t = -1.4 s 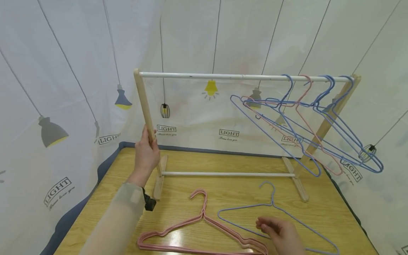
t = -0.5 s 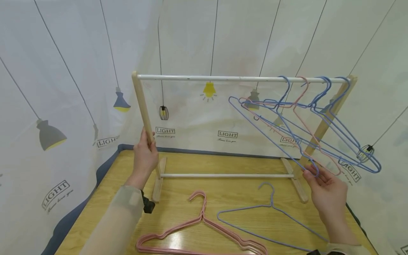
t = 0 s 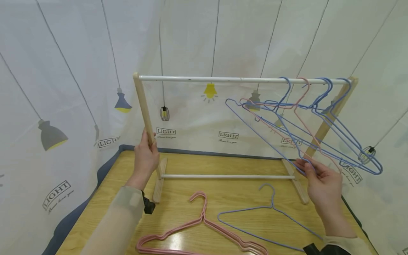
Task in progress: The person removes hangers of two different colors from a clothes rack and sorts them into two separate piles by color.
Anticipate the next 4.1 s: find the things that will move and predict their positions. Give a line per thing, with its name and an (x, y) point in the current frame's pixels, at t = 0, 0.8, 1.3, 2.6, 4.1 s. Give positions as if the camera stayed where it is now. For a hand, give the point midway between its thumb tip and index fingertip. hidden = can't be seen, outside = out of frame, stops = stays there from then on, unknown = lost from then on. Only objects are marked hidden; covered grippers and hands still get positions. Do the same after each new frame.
blue wire hanger: (273, 127) (274, 123) (262, 146) (275, 207) (272, 224)
right hand: (299, 157) (309, 156) (306, 172) (325, 223) (331, 205)

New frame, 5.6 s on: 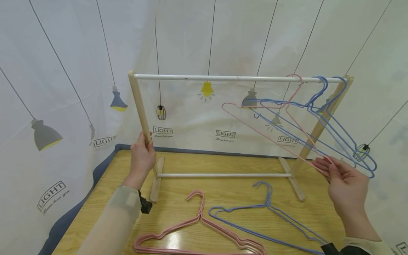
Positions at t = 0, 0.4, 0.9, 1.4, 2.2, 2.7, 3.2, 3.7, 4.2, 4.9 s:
pink wire hanger: (283, 125) (286, 122) (273, 138) (247, 170) (211, 211) (204, 220) (200, 233) (200, 238) (200, 238) hidden
right hand: (321, 156) (326, 154) (321, 165) (294, 188) (263, 215) (255, 220) (248, 227) (250, 225) (291, 192) (359, 157)

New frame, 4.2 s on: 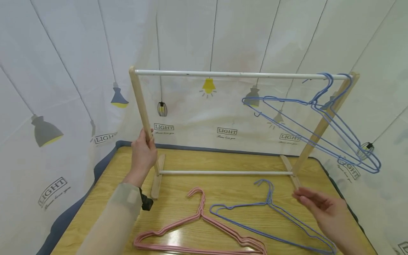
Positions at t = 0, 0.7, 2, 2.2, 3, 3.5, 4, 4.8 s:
blue wire hanger: (312, 123) (312, 123) (312, 126) (318, 122) (308, 134) (291, 162) (280, 191) (274, 213)
right hand: (293, 191) (363, 156) (345, 150) (350, 148) (351, 160) (334, 181) (325, 205) (317, 219)

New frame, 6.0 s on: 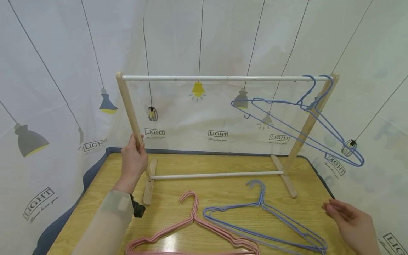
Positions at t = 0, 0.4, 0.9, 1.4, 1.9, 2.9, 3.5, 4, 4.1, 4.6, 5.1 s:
blue hanger with small hooks: (299, 123) (299, 123) (295, 123) (291, 124) (298, 120) (277, 164) (273, 196) (273, 210) (272, 212) (268, 217) (265, 219)
right hand: (322, 199) (357, 170) (331, 164) (335, 157) (347, 153) (335, 188) (332, 215) (332, 223) (331, 224) (324, 226) (330, 211)

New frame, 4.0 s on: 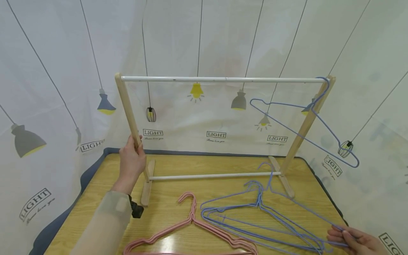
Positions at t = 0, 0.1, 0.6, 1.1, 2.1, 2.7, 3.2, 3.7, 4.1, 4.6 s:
blue hanger with small hooks: (270, 210) (270, 213) (266, 218) (262, 220) stops
blue wire hanger: (308, 124) (308, 124) (308, 124) (308, 124) (308, 124) (304, 127) (311, 118) (289, 142) (282, 162) (273, 179)
right hand: (328, 223) (327, 224) (321, 227) (326, 211) (340, 157) (347, 150) (359, 145) (345, 163) (338, 178) (327, 193)

